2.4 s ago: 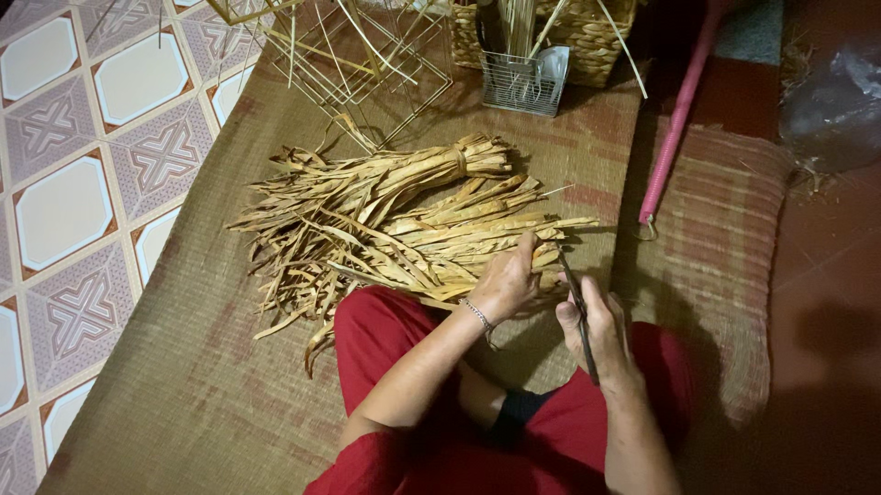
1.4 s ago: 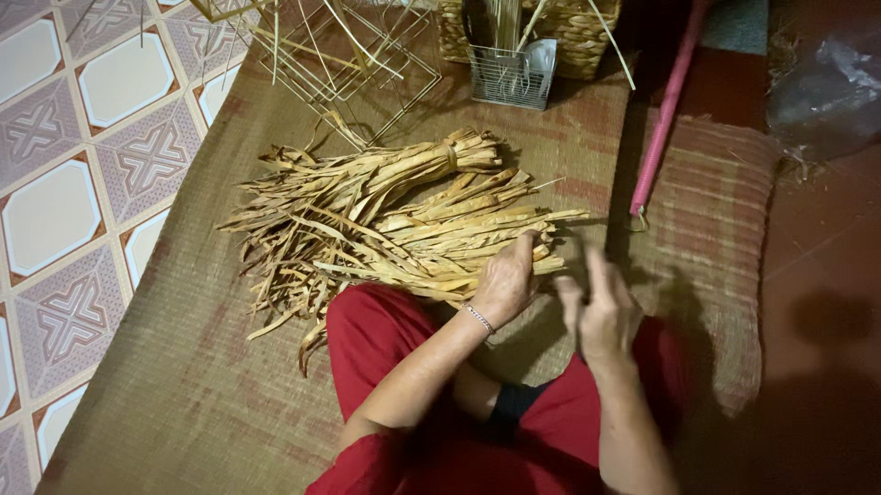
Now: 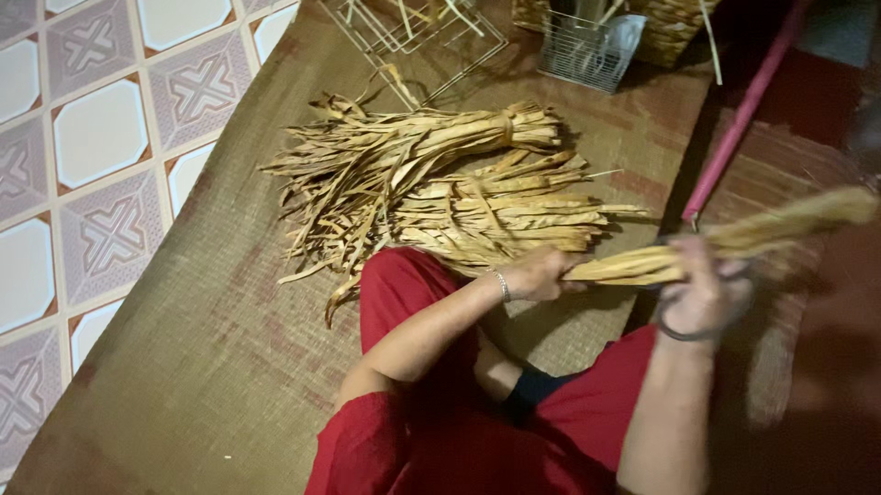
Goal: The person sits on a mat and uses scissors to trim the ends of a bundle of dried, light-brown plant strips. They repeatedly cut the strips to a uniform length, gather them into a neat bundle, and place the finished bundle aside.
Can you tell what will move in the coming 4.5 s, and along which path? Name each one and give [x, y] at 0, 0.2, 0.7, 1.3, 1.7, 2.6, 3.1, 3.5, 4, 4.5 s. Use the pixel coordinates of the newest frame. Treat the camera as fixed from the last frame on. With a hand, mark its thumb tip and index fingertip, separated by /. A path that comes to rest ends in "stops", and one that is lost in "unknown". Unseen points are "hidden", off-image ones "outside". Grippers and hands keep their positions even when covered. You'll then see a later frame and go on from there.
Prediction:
black metal scissors: [702, 296] [735, 298] [729, 296] [623, 285] [664, 265] [643, 274] [638, 258] [656, 285] [651, 278] [651, 272]
small bundle of dried plant strips: [674, 257] [681, 262] [694, 251] [636, 227] [422, 155] [182, 426] [242, 340] stops
thicker bundle of dried plant strips: hidden hidden hidden hidden hidden hidden hidden hidden [531, 247] [566, 277]
left hand: [583, 293]/[592, 266] [536, 258]/[542, 245] [473, 246]/[478, 199] [644, 245]/[636, 232] [397, 109]/[431, 127] [266, 330]/[242, 329] [332, 255]/[314, 235] [539, 249]/[548, 241] [534, 250]/[541, 243] [570, 281]/[574, 276]
right hand: [696, 243]/[699, 243] [767, 247]/[778, 240] [736, 243]/[753, 239] [616, 246]/[638, 222] [648, 243]/[654, 225] [625, 252]/[630, 274] [649, 254]/[637, 257] [680, 275]/[639, 262] [669, 266]/[634, 255] [614, 267]/[635, 249]

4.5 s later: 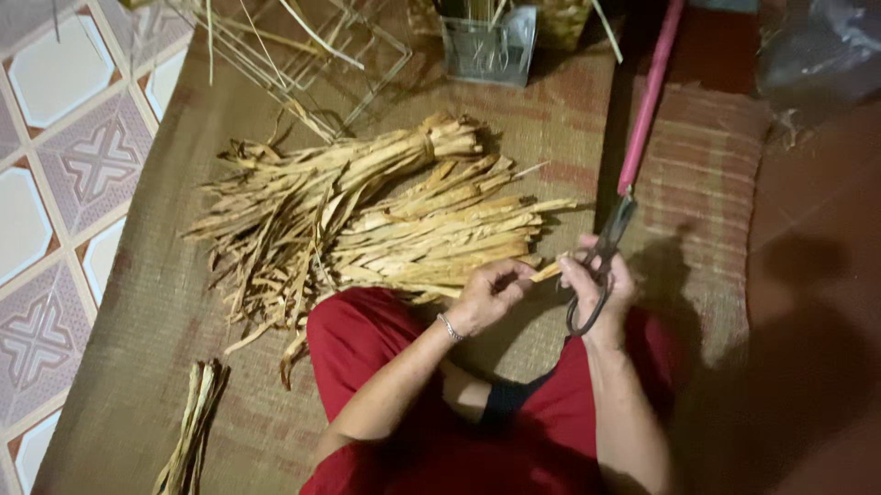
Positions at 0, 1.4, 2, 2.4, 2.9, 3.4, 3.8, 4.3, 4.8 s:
black metal scissors: [602, 260] [578, 279] [607, 265] [582, 274] [566, 294] [602, 277] [603, 274] [576, 277] [555, 292]
thicker bundle of dried plant strips: [523, 281] [487, 253] [521, 221] [504, 237] [501, 252] [468, 246] [482, 243] [483, 245] [487, 261]
left hand: [528, 283]/[531, 277] [506, 237]/[511, 238] [537, 203]/[550, 189] [546, 224]/[547, 219] [537, 246]/[544, 247] [474, 200]/[483, 207] [492, 229]/[494, 222] [511, 229]/[510, 221] [526, 245]/[528, 254]
right hand: [566, 262]/[582, 240] [578, 265]/[555, 267] [607, 248]/[594, 246] [575, 263]/[564, 250] [555, 277]/[553, 262] [613, 261]/[580, 258] [618, 254]/[586, 254] [575, 263]/[556, 257] [543, 279]/[536, 263]

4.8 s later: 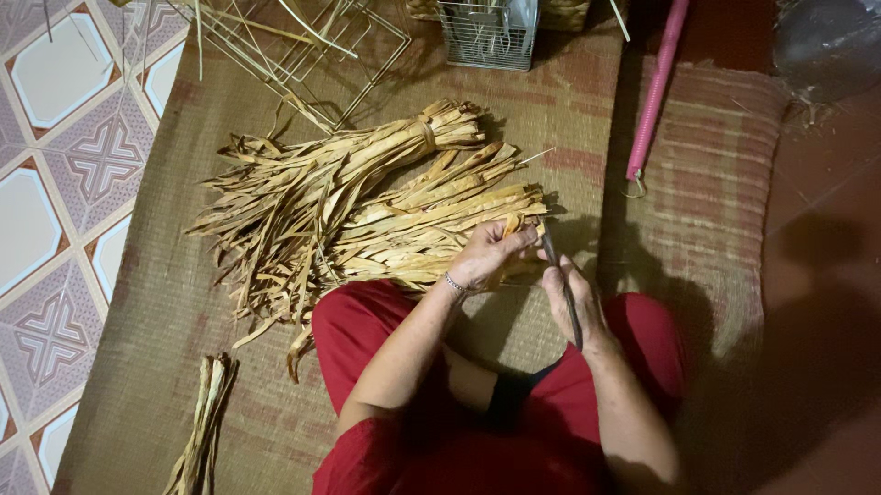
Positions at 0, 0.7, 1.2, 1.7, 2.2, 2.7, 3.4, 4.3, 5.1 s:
black metal scissors: [563, 282] [609, 267] [597, 268] [576, 273] [563, 283] [620, 267] [589, 265] [555, 293] [600, 266]
thicker bundle of dried plant strips: [493, 250] [443, 229] [489, 221] [484, 236] [492, 252] [395, 234] [481, 204] [482, 261] [425, 248]
left hand: [533, 234]/[535, 243] [441, 186]/[448, 189] [509, 202]/[520, 192] [511, 220]/[511, 220] [534, 238]/[534, 247] [348, 189]/[371, 198] [492, 187]/[496, 182] [528, 253]/[525, 247] [418, 219]/[436, 224]
right hand: [551, 269]/[543, 252] [623, 251]/[584, 252] [607, 248]/[577, 251] [568, 259]/[556, 252] [553, 267]/[545, 258] [635, 248]/[599, 249] [572, 256]/[574, 253] [543, 284]/[539, 285] [612, 250]/[571, 250]

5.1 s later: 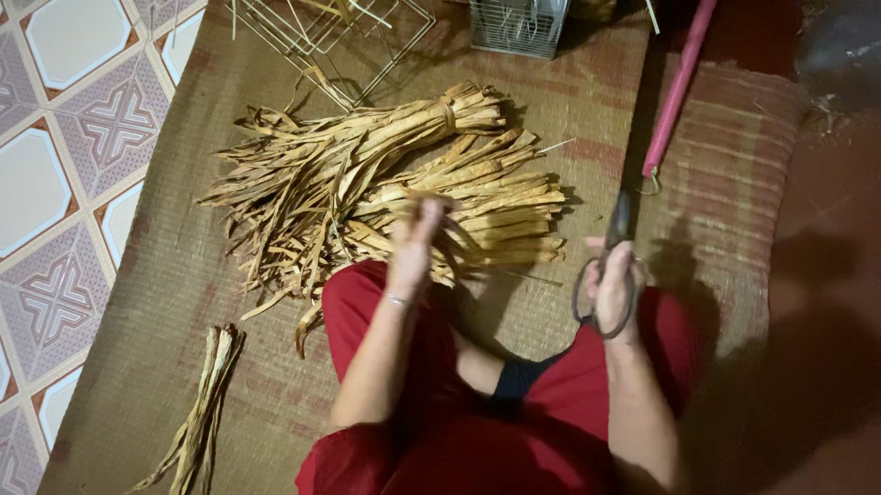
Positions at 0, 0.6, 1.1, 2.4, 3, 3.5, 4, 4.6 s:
black metal scissors: [613, 263] [611, 261] [593, 266] [609, 258] [607, 258] [575, 270] [571, 276] [615, 260]
thicker bundle of dried plant strips: [438, 234] [495, 216] [496, 220] [426, 205] [510, 219] [506, 224] [504, 230] [480, 207]
left hand: [433, 203]/[450, 210] [509, 194]/[515, 191] [523, 204]/[522, 198] [433, 178]/[427, 166] [522, 209]/[534, 192] [541, 217]/[538, 215] [539, 222]/[535, 230] [490, 188]/[497, 178]
right hand: [627, 247]/[584, 246] [622, 243]/[592, 244] [587, 252]/[574, 243] [591, 244]/[599, 249] [598, 246]/[592, 240] [564, 263]/[563, 242] [561, 262]/[556, 255] [632, 238]/[595, 240]

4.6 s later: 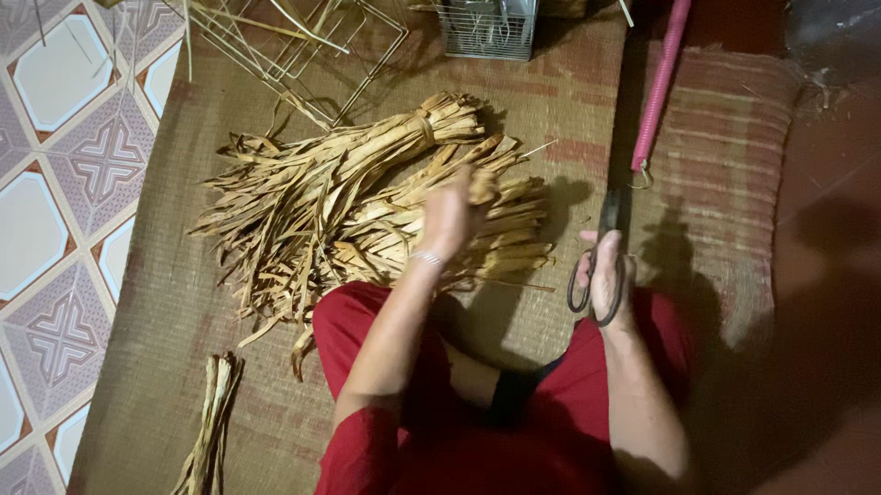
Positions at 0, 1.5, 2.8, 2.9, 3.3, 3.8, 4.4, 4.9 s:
black metal scissors: [603, 256] [561, 276] [603, 251] [601, 248] [591, 254] [554, 278] [553, 267] [508, 252]
thicker bundle of dried plant strips: [465, 213] [487, 241] [474, 219] [482, 213] [481, 212] [474, 235] [470, 239] [335, 154]
left hand: [473, 194]/[479, 183] [530, 233]/[528, 232] [500, 199]/[510, 188] [504, 196]/[510, 196] [514, 201]/[513, 188] [518, 232]/[515, 221] [515, 234]/[509, 230] [373, 127]/[355, 100]
right hand: [617, 233]/[582, 237] [550, 262]/[542, 253] [600, 239]/[591, 238] [598, 238]/[591, 227] [582, 246]/[574, 226] [539, 278]/[538, 266] [546, 260]/[541, 241] [502, 263]/[509, 239]

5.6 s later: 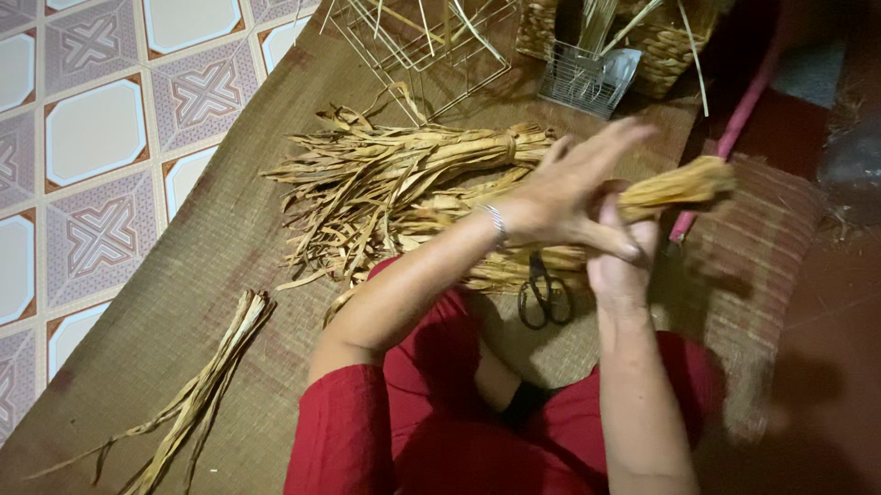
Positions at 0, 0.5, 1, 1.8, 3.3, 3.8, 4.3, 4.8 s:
thicker bundle of dried plant strips: [613, 209] [688, 189] [656, 198] [691, 189] [702, 214] [684, 214] [693, 212] [691, 223]
left hand: [626, 261]/[642, 138] [521, 241]/[523, 237] [433, 221]/[434, 222] [503, 204]/[499, 189] [572, 257]/[577, 274] [462, 249]/[466, 244] [631, 260]/[632, 244] [559, 272]/[567, 286]
right hand: [623, 199]/[617, 187] [856, 148]/[811, 156] outside outside/[851, 155] [768, 166]/[736, 184] [797, 168]/[764, 183] [763, 184]/[734, 174] [800, 184]/[753, 192]

